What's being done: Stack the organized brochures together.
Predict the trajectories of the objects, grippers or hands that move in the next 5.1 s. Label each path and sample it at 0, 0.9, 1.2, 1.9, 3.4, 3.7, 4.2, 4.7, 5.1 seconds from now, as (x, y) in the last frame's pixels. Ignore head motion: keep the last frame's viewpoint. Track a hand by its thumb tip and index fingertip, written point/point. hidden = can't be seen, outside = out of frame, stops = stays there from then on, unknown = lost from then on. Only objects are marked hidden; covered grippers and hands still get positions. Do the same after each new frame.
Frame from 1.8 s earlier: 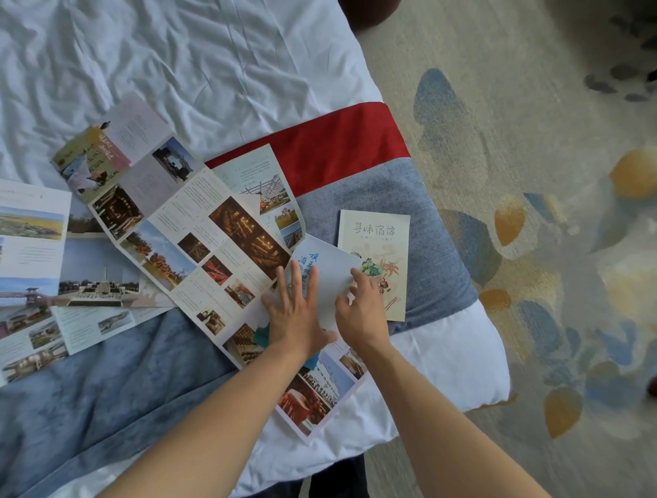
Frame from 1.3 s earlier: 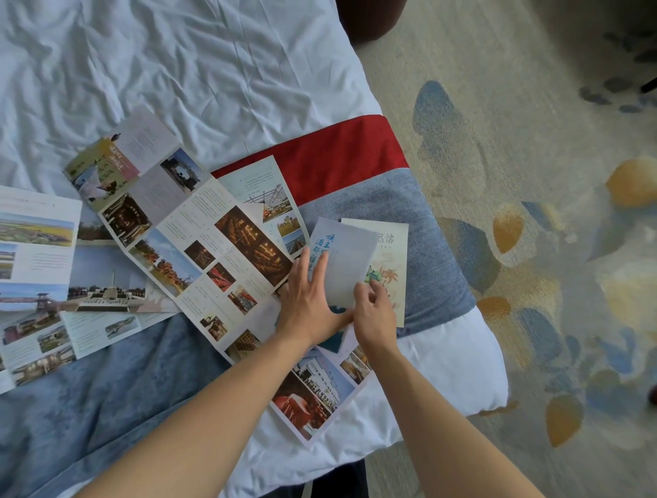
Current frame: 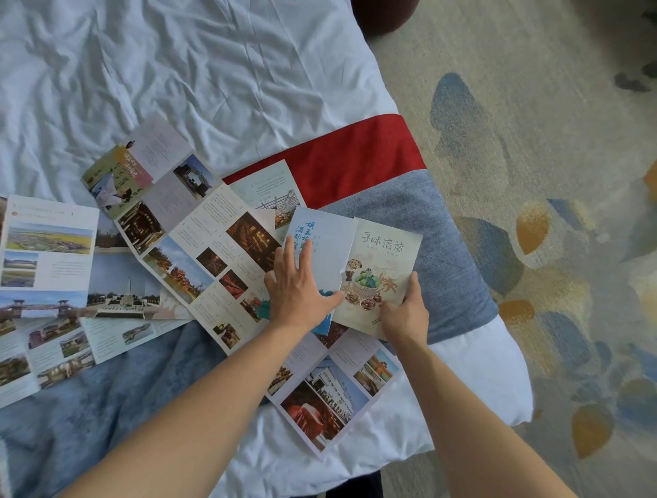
pale blue brochure with teal skyline: (316, 267) (300, 262) (304, 266) (340, 279) (232, 300) (169, 347) (70, 425) (72, 443) (79, 439)
left hand: (343, 293)/(305, 242) (336, 282)/(282, 240) (339, 289)/(284, 243) (339, 307)/(308, 267) (189, 357)/(161, 335) (75, 430)/(73, 407) outside outside outside
right hand: (391, 303)/(415, 272) (399, 311)/(416, 270) (388, 317)/(401, 272) (360, 328)/(362, 294) (213, 369)/(223, 304) (101, 446)/(119, 375) outside outside outside

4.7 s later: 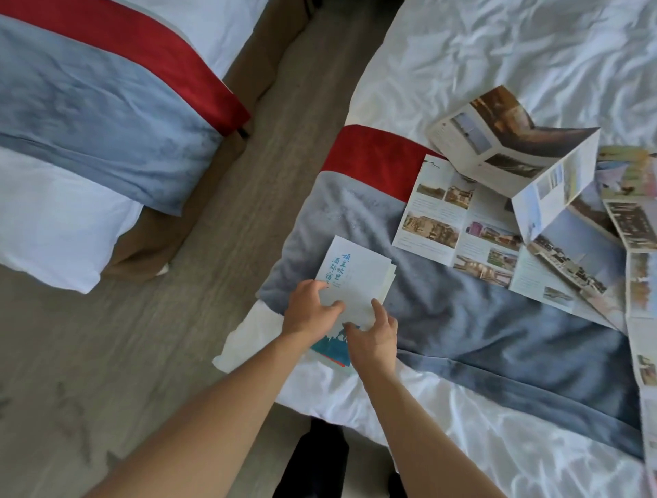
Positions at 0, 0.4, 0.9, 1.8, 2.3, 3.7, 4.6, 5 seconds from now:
pale blue brochure with teal skyline: (347, 301) (350, 300) (353, 302) (337, 291) stops
pink brochure with red monument cover: (539, 185) (539, 185) (539, 185) (539, 185) (539, 185) (556, 206) (529, 225) (551, 243)
left hand: (342, 302)/(329, 286) (338, 314)/(336, 282) (349, 311)/(351, 290) (593, 305)/(576, 284) (555, 236)/(543, 209) (544, 220)/(535, 205) (514, 196)/(498, 209) (580, 220)/(566, 231)
right hand: (351, 323)/(376, 299) (347, 323)/(369, 291) (356, 327)/(369, 295) (637, 340)/(643, 303) (608, 284)/(611, 257) (617, 247)/(609, 238) (597, 267)/(589, 262) (619, 242)/(598, 250)

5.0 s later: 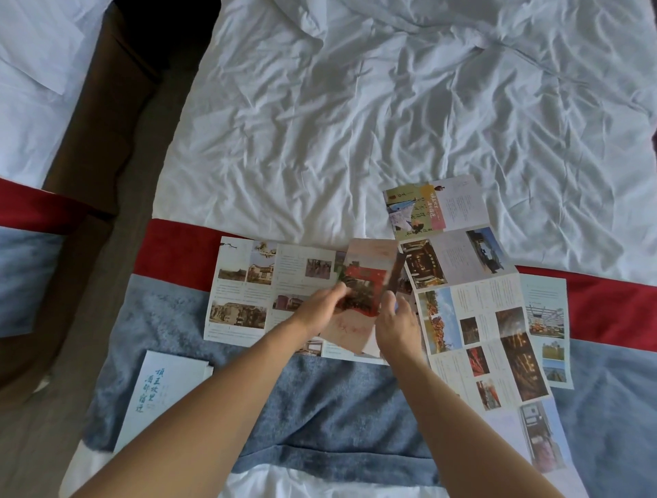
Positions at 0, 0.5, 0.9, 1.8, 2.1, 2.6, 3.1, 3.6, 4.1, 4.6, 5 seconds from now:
pink brochure with red monument cover: (361, 295) (360, 302) (325, 288) (349, 313) (342, 314) (330, 338) (300, 361) (194, 412) (161, 423) (166, 418) (160, 424)
left hand: (347, 290)/(351, 294) (344, 303)/(342, 298) (294, 287)/(302, 278) (336, 320)/(321, 292) (329, 316)/(318, 295) (308, 340)/(302, 310) (275, 372)/(269, 329) (158, 418)/(159, 381) (129, 434)/(137, 398) (134, 440)/(139, 410) (147, 411)/(146, 394)
right hand: (387, 301)/(385, 304) (379, 307)/(380, 312) (355, 285)/(384, 282) (354, 339)/(368, 311) (353, 335)/(378, 305) (344, 364)/(363, 318) (311, 382)/(324, 334) (201, 433)/(207, 386) (167, 453)/(172, 401) (173, 451)/(180, 414) (190, 430)/(197, 404)

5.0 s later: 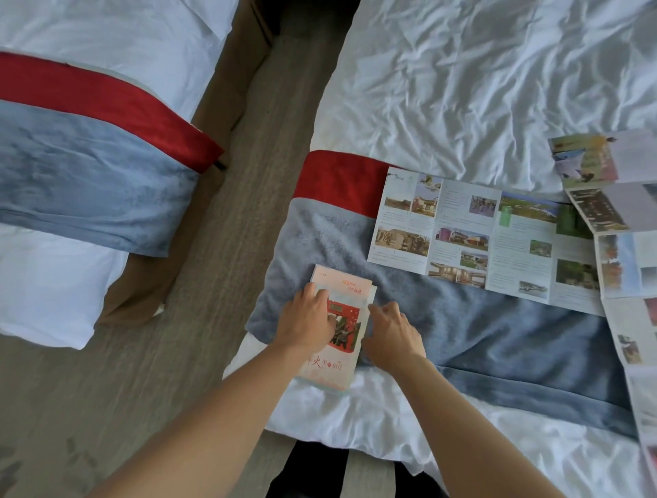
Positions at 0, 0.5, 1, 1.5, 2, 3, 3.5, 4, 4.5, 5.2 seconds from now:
pink brochure with red monument cover: (336, 327) (325, 313) stops
green brochure with blossom cover: (539, 246) (539, 246) (537, 254) (548, 244) (537, 253) (511, 250) (509, 253) (469, 243) (507, 247) (506, 259)
left hand: (333, 310)/(328, 297) (412, 255)/(399, 242) (407, 236)/(380, 219) (475, 196)/(469, 216) (441, 229)/(443, 232) (502, 238)/(492, 238) (475, 243)/(484, 241) (393, 230)/(397, 229) (486, 233)/(485, 234) (500, 249)/(483, 228)
right hand: (372, 332)/(372, 313) (468, 282)/(468, 257) (487, 273)/(485, 247) (507, 263)/(506, 241) (537, 259)/(544, 244) (573, 247)/(566, 252) (573, 242)/(558, 247) (512, 244)/(524, 237) (596, 230)/(559, 245) (542, 254)/(553, 244)

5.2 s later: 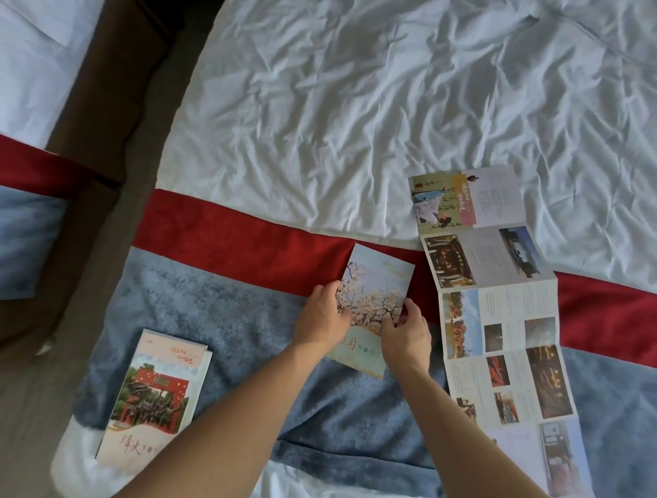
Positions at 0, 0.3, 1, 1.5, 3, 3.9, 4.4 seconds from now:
green brochure with blossom cover: (368, 309) (337, 322) (181, 400) (162, 402) (155, 399) stops
left hand: (346, 308)/(336, 279) (315, 314)/(306, 294) (144, 394)/(137, 383) (131, 409)/(126, 386) (411, 348)/(399, 321) (476, 302)/(476, 294) (496, 334)/(490, 329)
right hand: (388, 314)/(407, 298) (352, 337)/(373, 297) (179, 418)/(206, 367) (152, 445)/(178, 381) (446, 392)/(458, 358) (522, 323)/(511, 322) (519, 334)/(522, 327)

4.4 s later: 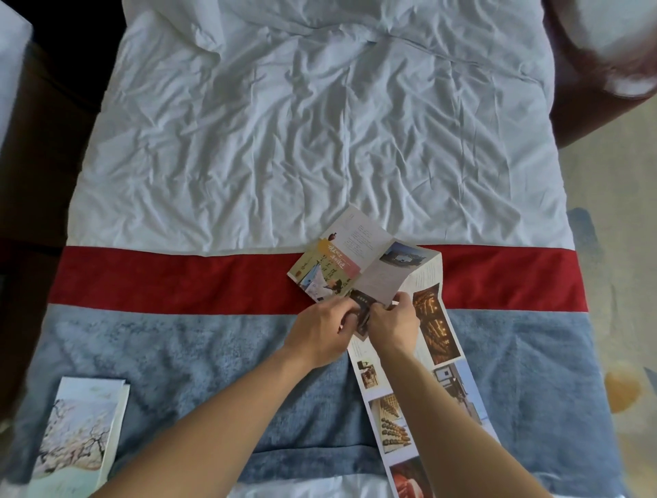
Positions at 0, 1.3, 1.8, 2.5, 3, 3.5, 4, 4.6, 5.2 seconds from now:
lavender brochure with wine jar cover: (395, 318) (395, 347) (392, 351) (352, 328) (380, 349) (404, 360) (397, 356) (270, 393) (120, 422)
left hand: (348, 309)/(350, 306) (321, 301)/(322, 320) (327, 314)/(323, 307) (276, 298)/(282, 299) (356, 332)/(353, 341) (380, 348)/(370, 330) (383, 372)/(371, 339) (210, 428)/(202, 391) (53, 475)/(28, 435)
right hand: (377, 305)/(381, 299) (377, 329)/(377, 327) (400, 334)/(404, 334) (391, 336)/(417, 335) (444, 345)/(426, 355) (458, 347)/(433, 355) (415, 380)/(427, 356) (251, 435)/(270, 385) (78, 473)/(90, 422)

